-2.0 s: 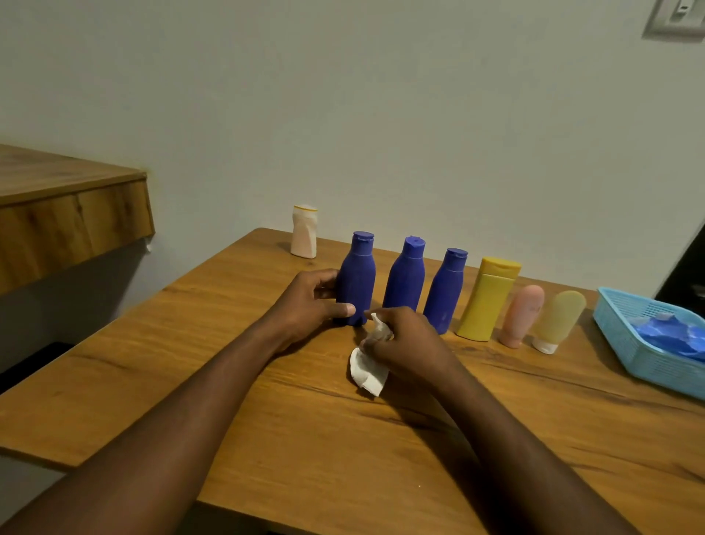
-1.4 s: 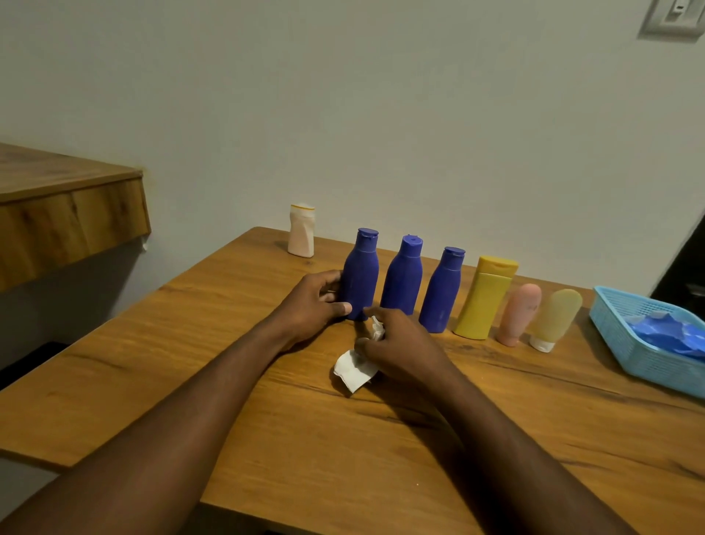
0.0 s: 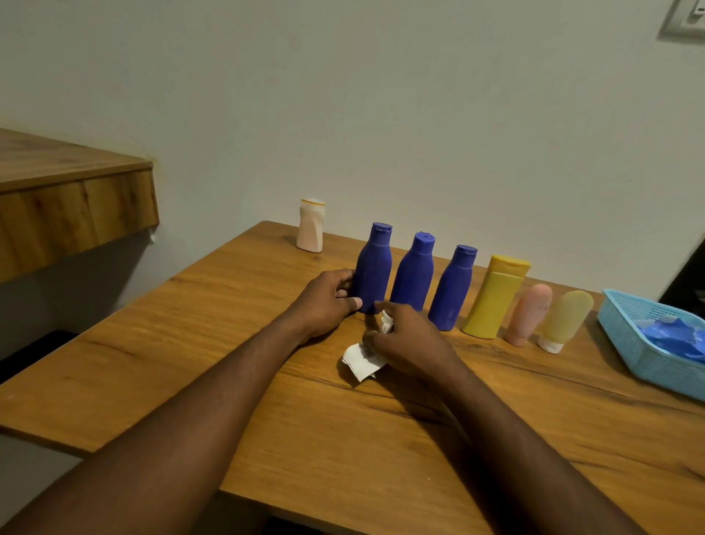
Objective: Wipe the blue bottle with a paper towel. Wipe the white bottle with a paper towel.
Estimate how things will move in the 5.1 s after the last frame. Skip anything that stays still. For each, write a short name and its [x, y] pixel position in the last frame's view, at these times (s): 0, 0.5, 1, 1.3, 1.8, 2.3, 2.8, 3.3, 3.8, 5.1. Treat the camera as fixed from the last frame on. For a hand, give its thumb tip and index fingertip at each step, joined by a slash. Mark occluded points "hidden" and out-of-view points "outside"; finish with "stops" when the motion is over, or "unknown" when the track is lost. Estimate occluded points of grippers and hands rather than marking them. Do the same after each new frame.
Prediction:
white paper towel: [362, 360] [363, 359] [362, 361] [369, 342] [334, 186] [328, 180] [331, 185] [327, 174] [398, 306] [469, 464]
white bottle with orange trim: [311, 226] [311, 226] [311, 226] [311, 226] [311, 226] [310, 223] [312, 227] [294, 235] [358, 316] [419, 415]
left hand: [359, 299]/[362, 269] [353, 297]/[361, 271] [347, 292]/[348, 259] [351, 284]/[343, 252] [302, 193]/[297, 169] [327, 210]/[298, 187] [318, 219]/[304, 203] [300, 220]/[293, 205] [361, 286]/[360, 274] [425, 391]/[423, 360]
right hand: [361, 334]/[374, 295] [362, 334]/[375, 296] [361, 333]/[374, 296] [369, 302]/[371, 282] [333, 168]/[326, 166] [318, 158]/[316, 158] [321, 162]/[320, 158] [331, 150]/[323, 152] [380, 316]/[375, 303] [455, 479]/[443, 457]

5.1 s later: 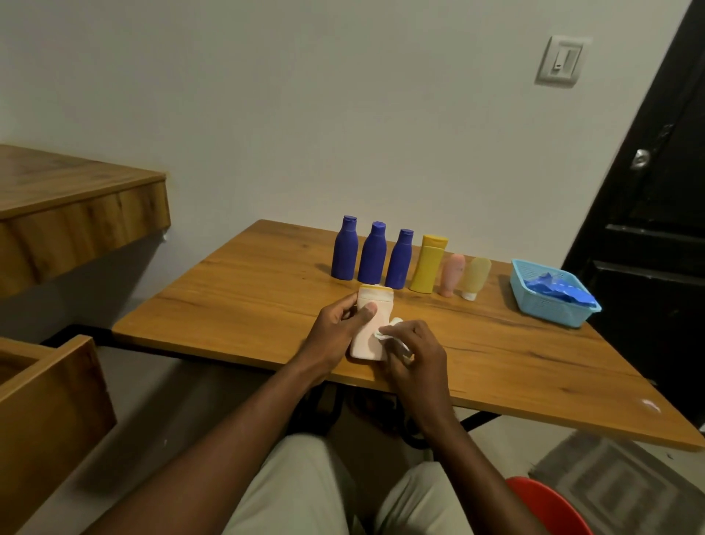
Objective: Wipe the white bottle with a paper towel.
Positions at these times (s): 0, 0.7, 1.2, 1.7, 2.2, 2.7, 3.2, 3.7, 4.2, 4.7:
white paper towel: [393, 335] [390, 342] [388, 351] [387, 317] [376, 296] [380, 319] [365, 287] [344, 333] [339, 351] [376, 328]
left hand: [372, 305]/[373, 293] [369, 304]/[372, 294] [368, 305]/[370, 294] [368, 306]/[374, 297] [367, 305]/[374, 292] [360, 298]/[371, 299] [354, 292]/[365, 287] [344, 286]/[360, 282] stops
right hand: [387, 345]/[380, 332] [380, 345]/[377, 334] [378, 353]/[374, 346] [380, 321]/[380, 314] [374, 310]/[372, 288] [379, 332]/[375, 315] [365, 295]/[362, 280] [345, 355]/[343, 332] [343, 369]/[337, 353] [372, 337]/[365, 324]

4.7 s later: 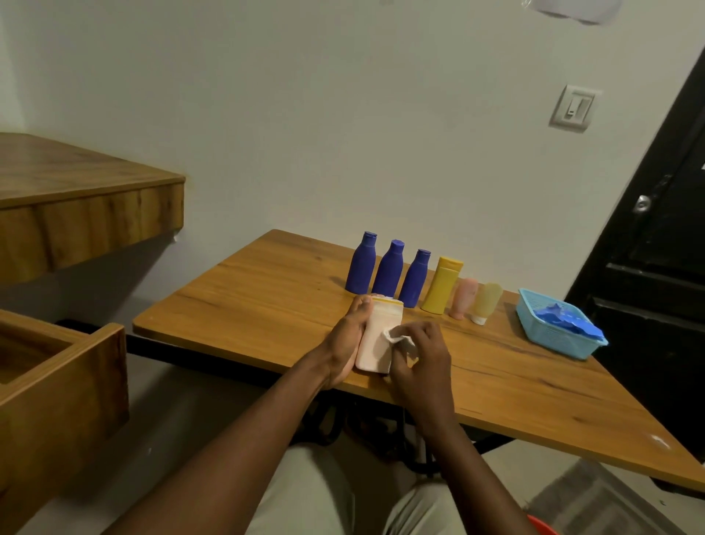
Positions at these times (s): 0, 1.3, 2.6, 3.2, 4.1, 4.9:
white paper towel: [400, 341] [403, 339] [388, 347] [391, 336] [374, 373] [371, 372]
left hand: [368, 297]/[382, 296] [398, 309]/[394, 299] [372, 306]/[390, 318] [383, 303]/[385, 296] [381, 302]/[384, 298] [372, 297]/[376, 296]
right hand: [395, 349]/[390, 336] [398, 334]/[391, 333] [371, 385]/[385, 343] [374, 371]/[375, 340] [369, 382]/[365, 377] [367, 375]/[370, 367]

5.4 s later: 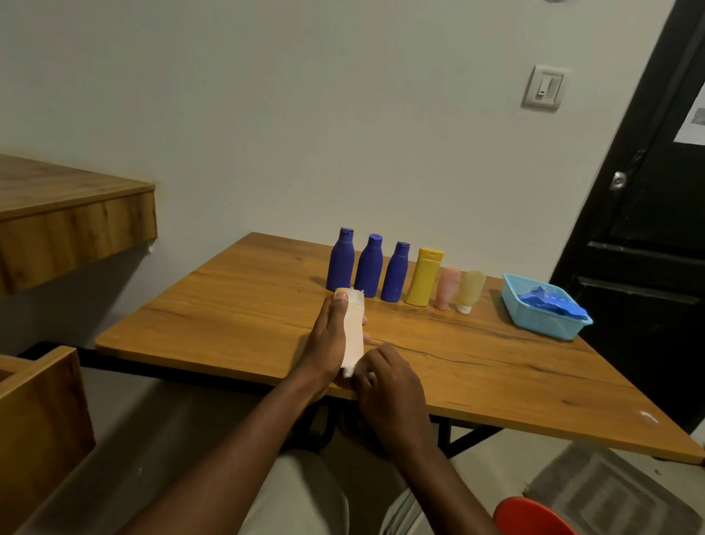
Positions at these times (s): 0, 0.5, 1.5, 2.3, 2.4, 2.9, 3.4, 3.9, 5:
white paper towel: [350, 373] [358, 373] [379, 300] [367, 300] [367, 299] [384, 291] [362, 318] [399, 310] [363, 330]
white bottle with orange trim: [352, 330] [354, 331] [362, 332] [359, 333] [361, 332] [359, 331] [359, 333] [360, 329] [331, 288]
left hand: [342, 295]/[354, 294] [353, 295]/[359, 292] [382, 316]/[380, 298] [380, 315]/[377, 298] [381, 310]/[376, 294] [379, 311]/[372, 297] [373, 319]/[371, 297] [376, 312]/[374, 298] [344, 293]/[328, 266]
right hand: [355, 375]/[356, 376] [354, 370]/[359, 364] [388, 322]/[378, 285] [368, 313]/[356, 281] [370, 314]/[358, 283] [401, 292]/[388, 267] [368, 336]/[362, 304] [402, 310]/[397, 291] [365, 312]/[359, 301]

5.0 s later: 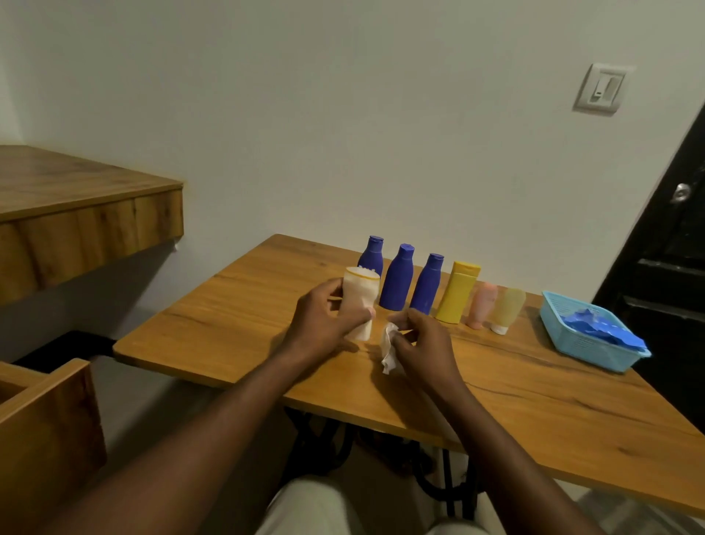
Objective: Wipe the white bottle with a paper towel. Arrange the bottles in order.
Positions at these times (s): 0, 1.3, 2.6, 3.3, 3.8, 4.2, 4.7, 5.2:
white paper towel: [390, 349] [374, 350] [429, 374] [441, 376] stops
white bottle with orange trim: [359, 303] [336, 268] [340, 265] [340, 265] [335, 268] [331, 254] [320, 229] [318, 235]
left hand: [373, 310]/[356, 279] [344, 271]/[328, 250] [420, 361]/[422, 332] [349, 266]/[345, 249] [344, 272]/[323, 240] [340, 262]/[322, 245] [327, 233]/[313, 227] [327, 240]/[310, 235]
right hand: [393, 330]/[388, 318] [368, 324]/[364, 319] [437, 329]/[419, 341] [380, 267]/[369, 251] [337, 250]/[335, 236] [330, 240]/[332, 230] [320, 216]/[321, 208] [315, 222]/[312, 204]

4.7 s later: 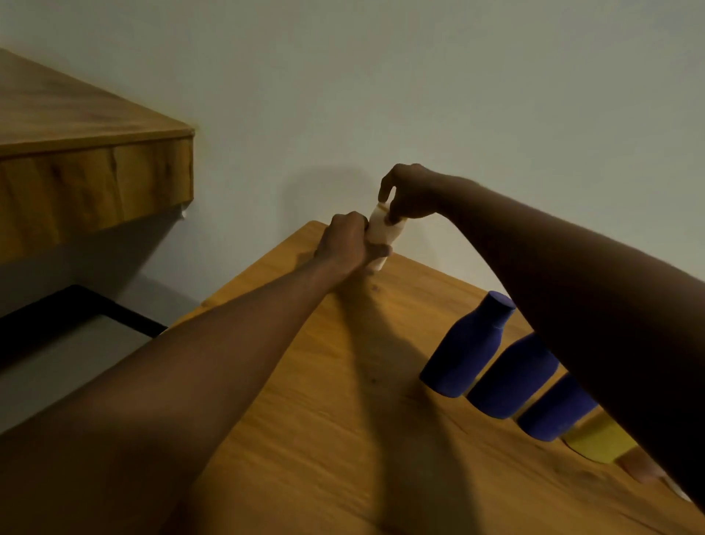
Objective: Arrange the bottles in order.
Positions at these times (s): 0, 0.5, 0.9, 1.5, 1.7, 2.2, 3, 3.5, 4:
blue bottle: [466, 347] [466, 347] [466, 347] [467, 349] [457, 314] [424, 259] [420, 255] [431, 257] [431, 257]
left hand: [392, 247]/[369, 230] [388, 255]/[362, 239] [389, 271]/[385, 243] [475, 348]/[454, 308] [462, 330]/[439, 289] [417, 295]/[412, 266] [419, 303]/[406, 264] [445, 334]/[442, 289] [501, 417]/[504, 376]
right hand: [386, 218]/[389, 203] [375, 224]/[374, 192] [416, 252]/[419, 242] [500, 334]/[478, 303] [486, 298]/[472, 273] [440, 241]/[435, 228] [432, 241]/[428, 195] [481, 287]/[473, 262] [561, 362]/[531, 325]

